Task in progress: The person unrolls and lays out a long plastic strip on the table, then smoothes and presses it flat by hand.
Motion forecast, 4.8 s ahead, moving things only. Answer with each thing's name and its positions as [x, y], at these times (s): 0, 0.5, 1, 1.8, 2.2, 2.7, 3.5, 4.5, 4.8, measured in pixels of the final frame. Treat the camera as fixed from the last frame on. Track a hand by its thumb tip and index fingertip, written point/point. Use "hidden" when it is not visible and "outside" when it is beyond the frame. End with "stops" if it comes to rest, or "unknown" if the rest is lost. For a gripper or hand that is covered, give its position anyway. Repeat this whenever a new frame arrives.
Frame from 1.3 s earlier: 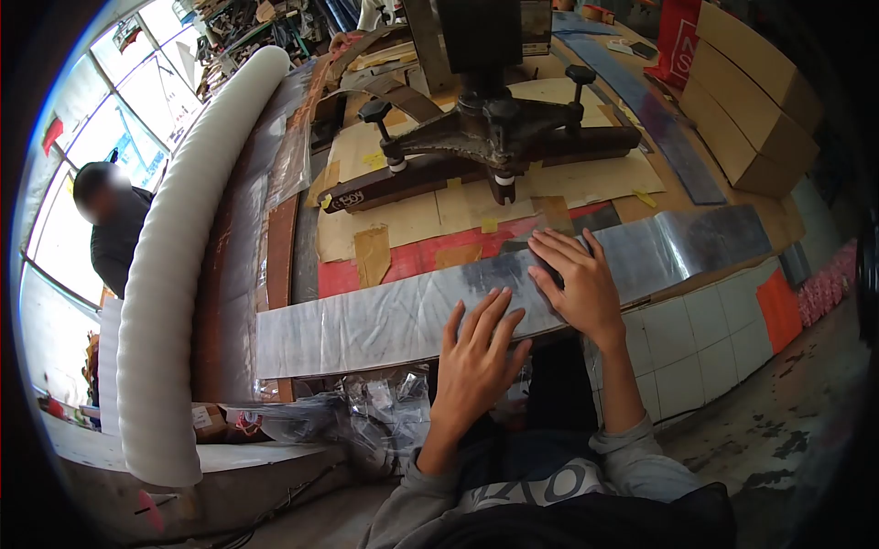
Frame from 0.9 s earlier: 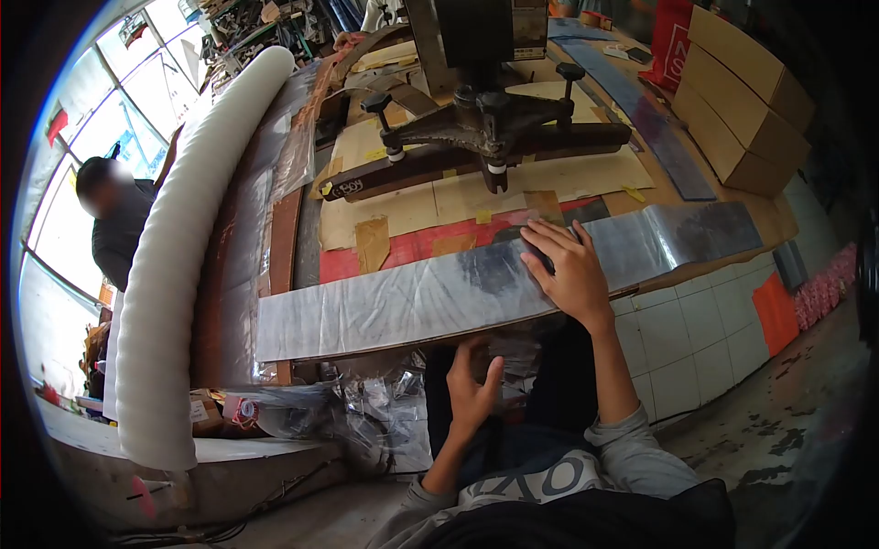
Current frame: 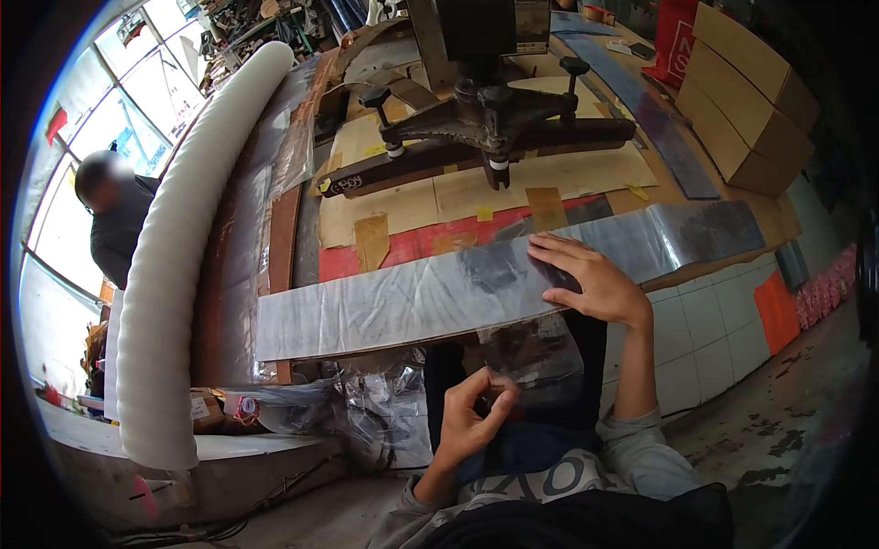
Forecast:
small clear plastic sheet: [530, 360] [504, 331] [508, 264] [509, 254] [507, 267] [527, 277] [527, 278] [527, 266] [525, 270]
left hand: [512, 390]/[510, 388] [488, 326]/[464, 289] [477, 258]/[479, 235] [458, 232]/[447, 219] [476, 248]/[461, 246] [529, 325]/[516, 292] [522, 332]/[514, 300] [492, 270]/[482, 245] [492, 274]/[481, 250]
right hand: [546, 289]/[533, 246] [546, 282]/[539, 260] [548, 294]/[538, 257] [540, 310]/[575, 197] [535, 254]/[554, 225] [553, 234]/[551, 232] [544, 220]/[546, 210] [523, 194]/[541, 186] [492, 239]/[504, 205]

